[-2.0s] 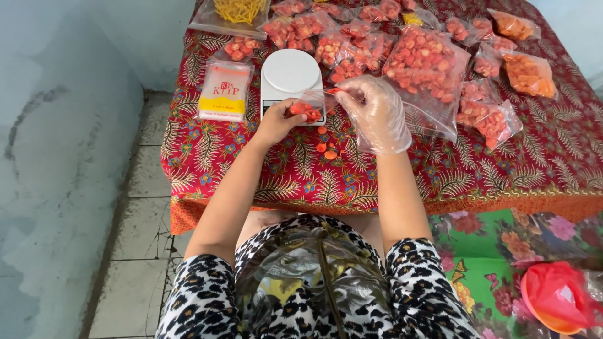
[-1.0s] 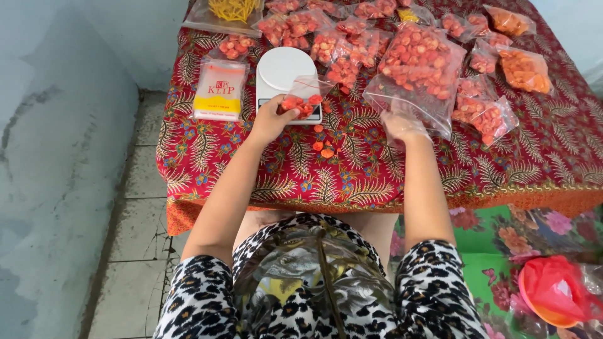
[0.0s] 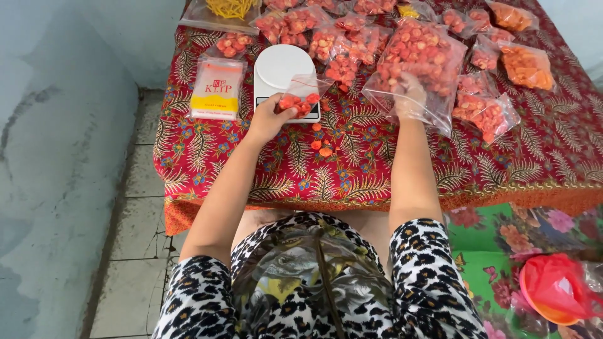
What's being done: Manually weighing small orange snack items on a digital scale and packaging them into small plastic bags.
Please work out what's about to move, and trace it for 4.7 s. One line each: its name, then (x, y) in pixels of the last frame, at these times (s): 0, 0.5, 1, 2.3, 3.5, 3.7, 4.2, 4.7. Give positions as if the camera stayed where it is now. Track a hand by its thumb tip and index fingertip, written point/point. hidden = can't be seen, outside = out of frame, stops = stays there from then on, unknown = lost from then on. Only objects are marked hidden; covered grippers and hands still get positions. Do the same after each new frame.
right hand: (390, 86)/(397, 74) (391, 81)/(391, 74) (394, 90)/(391, 86) (374, 91)/(377, 87) (383, 91)/(387, 94) (384, 91)/(389, 94) (387, 85)/(390, 88) (387, 90)/(389, 96)

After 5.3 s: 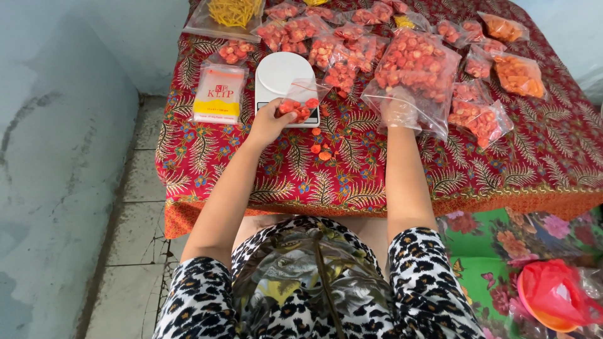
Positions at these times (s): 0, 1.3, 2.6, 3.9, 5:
small clear zip bag of orange snacks: (302, 104) (307, 118) (302, 126) stops
handful of orange snack pieces: hidden (364, 109) (317, 131) (314, 122) hidden
left hand: (295, 115)/(293, 105) (301, 131)/(309, 116) (316, 144)/(316, 123) (315, 139)/(314, 120) (313, 134)/(313, 117)
right hand: (391, 91)/(390, 99) (358, 110)/(353, 96) (320, 129)/(310, 107) (312, 120)/(311, 111) (305, 128)/(307, 121)

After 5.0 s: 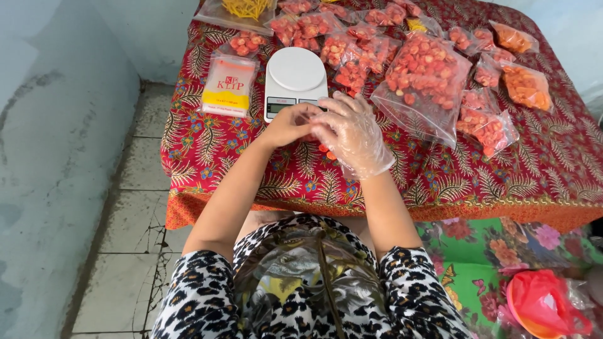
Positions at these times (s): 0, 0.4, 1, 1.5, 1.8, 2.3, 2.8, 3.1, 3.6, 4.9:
small clear zip bag of orange snacks: (309, 121) (311, 107) (289, 84) (292, 84) (291, 86) (291, 86) (297, 91) (308, 103) (311, 109) (308, 103)
pale orange snack piece: hidden hidden hidden hidden hidden hidden hidden (368, 109) (343, 107) (317, 102)
left hand: (322, 132)/(324, 115) (316, 128)/(314, 109) (304, 103)/(300, 88) (307, 105)/(301, 93) (308, 106)/(302, 92) (306, 105)/(301, 92) (309, 109)/(303, 96) (313, 115)/(307, 100) stops
right hand: (316, 126)/(318, 119) (342, 104)/(335, 91) (393, 127)/(413, 113) (386, 95)/(402, 87) (384, 94)/(389, 94) (400, 90)/(401, 90) (388, 101)/(393, 99) (366, 110)/(371, 109) (350, 107)/(351, 103) (394, 112)/(410, 99)

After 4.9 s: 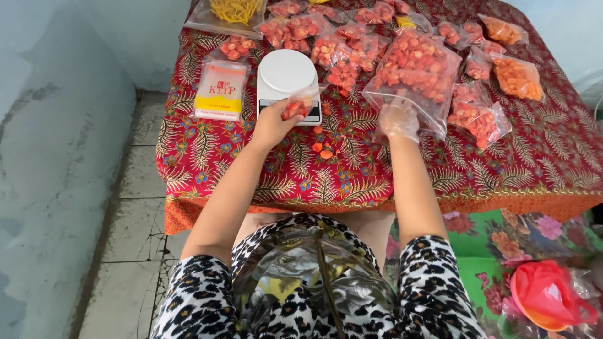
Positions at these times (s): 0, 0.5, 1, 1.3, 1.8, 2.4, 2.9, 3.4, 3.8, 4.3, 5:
small clear zip bag of orange snacks: (299, 104) (293, 98) (288, 93) (295, 103) (301, 108) (296, 105) (268, 84) (267, 89) (266, 87) (287, 88) (293, 89)
pale orange snack piece: (307, 103) (301, 95) (293, 88) (302, 97) (309, 108) hidden hidden hidden hidden hidden hidden
round orange snack piece: hidden hidden hidden (374, 112) (327, 90) (293, 101) hidden hidden hidden hidden hidden
left hand: (304, 118)/(298, 102) (302, 115)/(295, 99) (298, 110)/(291, 99) (304, 114)/(299, 101) (308, 121)/(303, 108) (305, 120)/(303, 113) (283, 97)/(279, 87) (239, 77)/(275, 73) (272, 91)/(268, 80) (288, 98)/(278, 81) (292, 105)/(284, 85)
right hand: (386, 109)/(401, 95) (384, 97)/(385, 99) (382, 92)/(388, 86) (378, 108)/(379, 104) (330, 91)/(333, 86) (300, 89)/(299, 87) (307, 82)/(313, 53) (294, 109)/(304, 74) (282, 107)/(298, 72) (300, 85)/(301, 78) (292, 94)/(300, 80)

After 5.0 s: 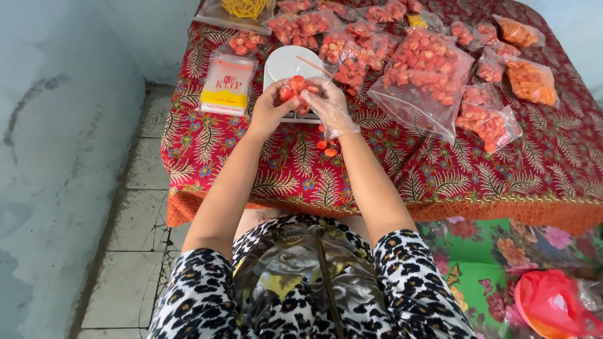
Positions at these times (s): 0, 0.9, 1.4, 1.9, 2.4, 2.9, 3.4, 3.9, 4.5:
small clear zip bag of orange snacks: (301, 86) (284, 82) (282, 80) (291, 83) (296, 54) (289, 65) (289, 65) (289, 66) (304, 98)
left hand: (299, 102)/(291, 82) (299, 103)/(289, 94) (295, 97)/(285, 91) (296, 100)/(277, 78) (257, 81)/(246, 75) (262, 83)/(256, 76) (270, 81)/(262, 73) (266, 80)/(259, 74) (290, 97)/(289, 96)
right hand: (299, 90)/(308, 77) (295, 96)/(303, 87) (293, 93)/(302, 81) (306, 85)/(309, 80) (314, 78)/(306, 69) (326, 83)/(322, 74) (310, 89)/(305, 75) (302, 95)/(300, 74) (323, 76)/(320, 71)

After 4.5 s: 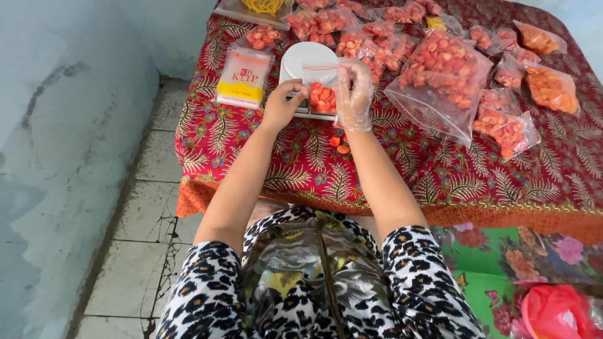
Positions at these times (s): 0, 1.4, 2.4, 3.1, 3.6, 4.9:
small clear zip bag of orange snacks: (321, 92) (295, 79) (310, 90) (314, 93) (315, 96) (316, 97)
left hand: (306, 91)/(306, 90) (286, 74)/(282, 73) (306, 89)/(304, 83) (308, 92)/(307, 85) (311, 95)/(310, 88) (315, 100)/(314, 90)
right hand: (343, 70)/(340, 65) (323, 98)/(322, 72) (333, 76)/(340, 74) (332, 77)/(338, 75) stops

